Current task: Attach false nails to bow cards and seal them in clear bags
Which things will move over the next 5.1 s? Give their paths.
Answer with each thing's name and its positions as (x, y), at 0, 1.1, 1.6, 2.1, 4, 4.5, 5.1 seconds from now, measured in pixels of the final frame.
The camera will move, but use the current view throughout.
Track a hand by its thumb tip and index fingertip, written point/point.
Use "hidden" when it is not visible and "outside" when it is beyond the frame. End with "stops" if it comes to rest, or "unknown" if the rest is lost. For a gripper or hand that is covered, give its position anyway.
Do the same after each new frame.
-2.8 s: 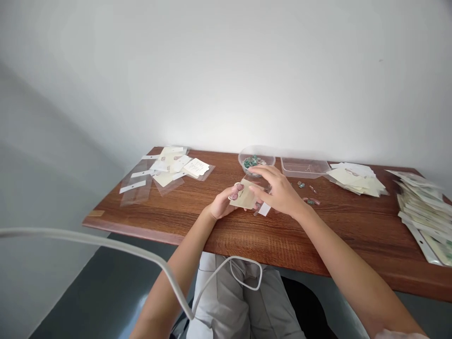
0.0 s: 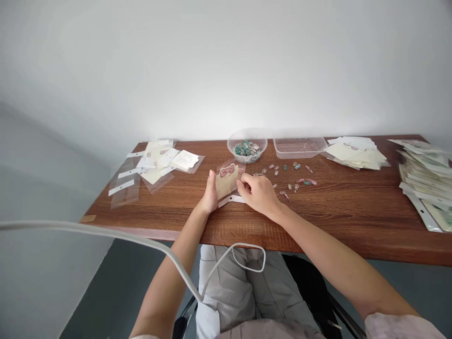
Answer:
cream card with pink bow: (227, 181) (222, 184) (220, 184) hidden (220, 186) (197, 183) (171, 181)
clear bag with white header: (230, 186) (226, 187) (225, 188) (224, 196) (232, 187) (242, 177) (228, 176)
left hand: (212, 167)/(241, 170) (200, 168)/(235, 174) (233, 186)/(234, 182) unknown
right hand: (239, 183)/(245, 192) (236, 186)/(247, 199) (236, 186)/(251, 196) (230, 192)/(242, 202) (233, 193)/(248, 204) (248, 176)/(256, 195) (235, 184)/(233, 193)

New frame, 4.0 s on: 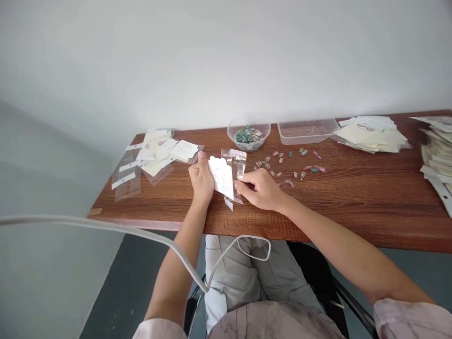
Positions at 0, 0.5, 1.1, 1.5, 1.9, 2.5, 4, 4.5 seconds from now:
cream card with pink bow: (221, 176) (197, 175) (170, 173) (170, 172) (171, 173) (171, 173) (232, 175) (235, 177)
clear bag with white header: (233, 177) (241, 166) (224, 166) (220, 195) (220, 200) (214, 175) stops
right hand: (234, 184)/(251, 195) (250, 165)/(259, 184) (236, 174)/(235, 183) (230, 185)/(243, 200) (233, 189)/(248, 194) unknown

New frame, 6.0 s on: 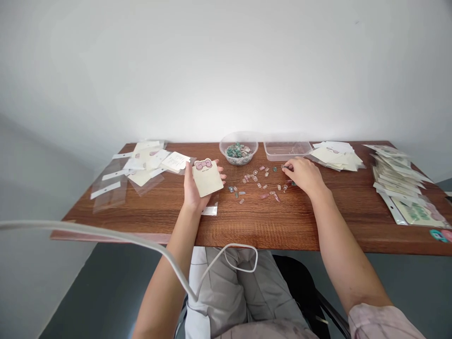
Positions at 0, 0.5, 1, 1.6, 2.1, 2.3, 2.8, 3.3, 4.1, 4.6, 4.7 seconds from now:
cream card with pink bow: (207, 177) (208, 177) (235, 164) (258, 179) (261, 180) (261, 180) (261, 180) (261, 181) (262, 181) (252, 171) (249, 168)
green false nail: hidden (285, 170) (281, 165) (259, 176) (258, 175) (258, 175) (257, 176) (255, 178) hidden hidden hidden
left hand: (187, 160)/(217, 162) (189, 159)/(219, 162) (221, 141)/(248, 152) (256, 157)/(265, 168) (259, 158)/(272, 167) (258, 158)/(272, 166) (260, 157)/(271, 170) (263, 176)/(264, 178) (261, 181)/(262, 182) (251, 169)/(267, 156) (247, 167)/(262, 151)
right hand: (286, 169)/(285, 169) (285, 173)/(286, 171) (282, 169)/(280, 167) (260, 182)/(259, 176) (260, 182)/(258, 177) (260, 181)/(258, 177) (259, 181)/(257, 178) (258, 182)/(260, 182) (259, 180)/(258, 179) (282, 163)/(279, 162) (290, 157)/(287, 161)

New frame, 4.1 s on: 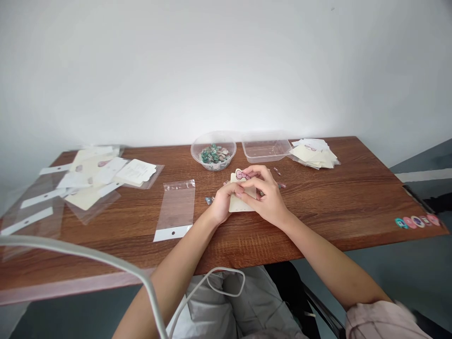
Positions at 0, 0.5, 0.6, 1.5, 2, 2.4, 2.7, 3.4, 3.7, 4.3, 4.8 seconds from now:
cream card with pink bow: (242, 191) (231, 180) (226, 178) (211, 170) (206, 169) (207, 170) (208, 170) (213, 173) (213, 173) (212, 173) (227, 180)
green false nail: hidden hidden hidden hidden hidden (197, 172) hidden hidden hidden (203, 173) (219, 178)
left hand: (241, 192)/(243, 193) (229, 180)/(246, 161) (223, 177)/(241, 156) (211, 168)/(220, 145) (205, 165)/(217, 146) (205, 165)/(219, 147) (207, 167)/(218, 148) (214, 169)/(222, 150) (214, 168)/(223, 150) (212, 163)/(225, 153) (220, 155)/(242, 157)
right hand: (239, 191)/(238, 190) (263, 170)/(260, 169) (272, 162)/(269, 166) (258, 176)/(255, 178) (226, 207)/(223, 207) (219, 209)/(216, 206) (216, 209)/(214, 207) (238, 183)/(238, 182) (239, 185)/(237, 183) (241, 178)/(239, 175) (238, 182)/(234, 178)

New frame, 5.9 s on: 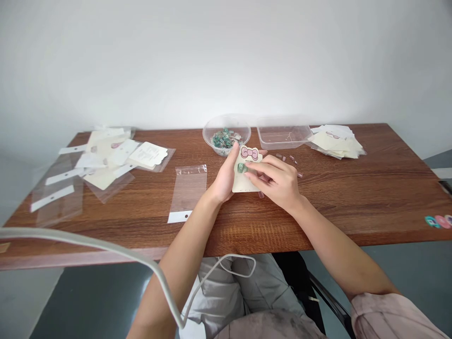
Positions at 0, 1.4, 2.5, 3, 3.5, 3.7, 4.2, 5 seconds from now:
cream card with pink bow: (247, 169) (243, 167) (221, 154) (220, 154) (208, 150) stops
green false nail: (240, 168) hidden hidden hidden hidden hidden (202, 154) (200, 153)
green false nail: (244, 168) hidden hidden hidden hidden hidden (207, 152) (205, 151)
left hand: (240, 140)/(263, 142) (252, 164)/(261, 146) (226, 146)/(230, 127) (227, 145)/(228, 125) (211, 141)/(215, 124) (211, 141)/(215, 122) (213, 142)/(218, 121) (209, 141)/(215, 122)
right hand: (248, 172)/(242, 169) (274, 155)/(269, 153) (269, 160)/(266, 163) (278, 153)/(275, 156) (286, 154)/(284, 157) (282, 179)/(284, 180) (283, 176)/(286, 178) (277, 173)/(272, 172)

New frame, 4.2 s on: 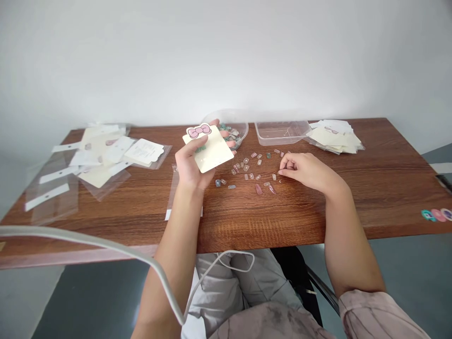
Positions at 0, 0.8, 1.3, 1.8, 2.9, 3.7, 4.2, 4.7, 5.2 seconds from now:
cream card with pink bow: (208, 148) (206, 147) (194, 146) (186, 148) (193, 147) (211, 151) (223, 155) stops
green false nail: (198, 150) (196, 149) (180, 147) (172, 149) (183, 148) (204, 152) (215, 156) stops
green false nail: (203, 148) (201, 147) (185, 145) (177, 147) (188, 147) (208, 149) (220, 154) stops
small bunch of green false nails: hidden hidden hidden (223, 137) (255, 162) (269, 166) stops
left hand: (209, 137)/(214, 116) (205, 137)/(211, 117) (177, 125)/(194, 121) (165, 130)/(180, 126) (183, 130)/(193, 127) (208, 133)/(216, 129) (224, 139)/(233, 134) stops
right hand: (281, 172)/(284, 174) (275, 169)/(270, 168) (267, 148)/(263, 146) (232, 139)/(224, 139) (258, 164)/(252, 166) (275, 166)/(266, 167) (278, 164)/(269, 165) (273, 163)/(269, 163) (270, 167)/(265, 165)

